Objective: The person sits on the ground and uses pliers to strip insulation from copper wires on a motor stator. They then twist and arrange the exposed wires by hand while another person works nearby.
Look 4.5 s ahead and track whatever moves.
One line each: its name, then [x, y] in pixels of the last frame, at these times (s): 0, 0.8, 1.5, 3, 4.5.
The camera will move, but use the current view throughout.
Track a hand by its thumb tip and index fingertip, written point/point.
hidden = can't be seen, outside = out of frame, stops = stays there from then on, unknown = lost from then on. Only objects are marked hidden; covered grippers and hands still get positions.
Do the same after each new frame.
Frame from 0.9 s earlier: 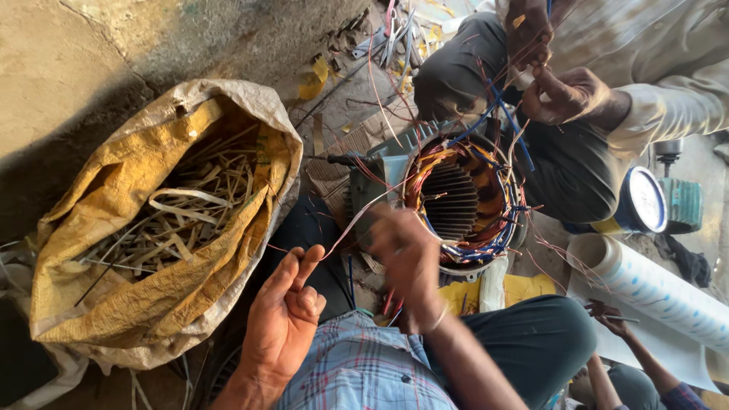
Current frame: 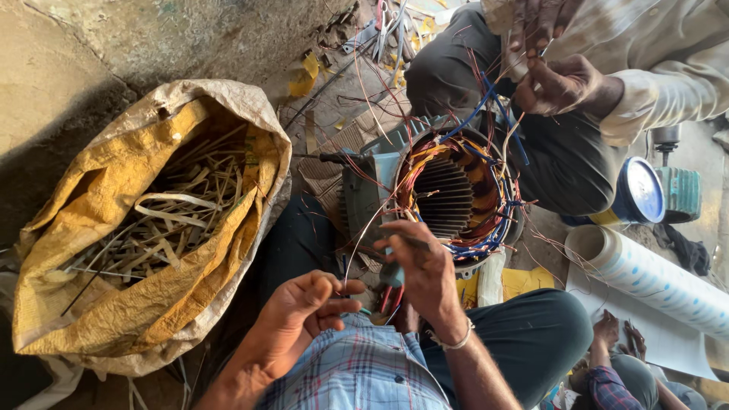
small metal wire-stripping tool: [415, 243] [431, 228] [365, 315] [418, 228] hidden
copper lead wire: [358, 243] [384, 266] [357, 248] [356, 237] [378, 260]
left hand: [324, 281]/[335, 287] [370, 336]/[371, 324] [329, 311]/[329, 312] [306, 282]/[305, 292] [364, 344]/[369, 333]
right hand: [395, 238]/[387, 226] [413, 223]/[408, 210] [365, 298]/[354, 278] [393, 230]/[386, 211] [394, 288]/[388, 280]

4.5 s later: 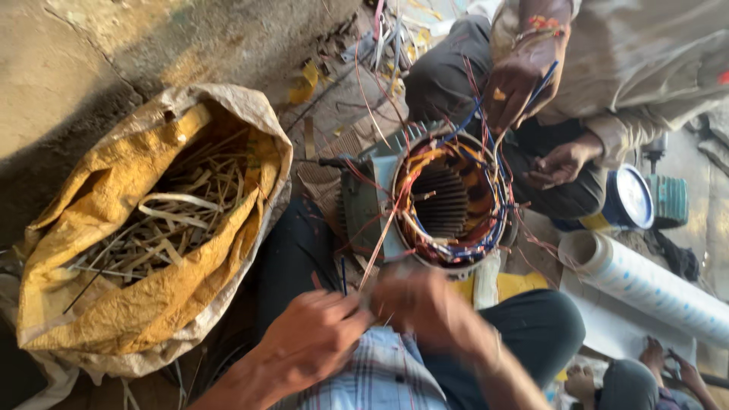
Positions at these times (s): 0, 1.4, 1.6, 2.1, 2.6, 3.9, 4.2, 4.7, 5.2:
copper lead wire: [374, 256] [392, 231] [376, 126] [370, 111] [376, 103] [389, 116] [387, 114] [378, 113] [386, 118]
left hand: [360, 338]/[365, 327] [395, 237]/[398, 229] [413, 178]/[414, 161] [435, 147]/[427, 141] [431, 147]/[424, 143] [454, 148]/[444, 140] [454, 150]/[454, 139] [451, 142]/[443, 140] [445, 156]/[435, 132]
right hand: [389, 283]/[383, 276] [410, 275]/[404, 259] [413, 280]/[405, 266] [410, 287]/[403, 271] [404, 287]/[397, 273] stops

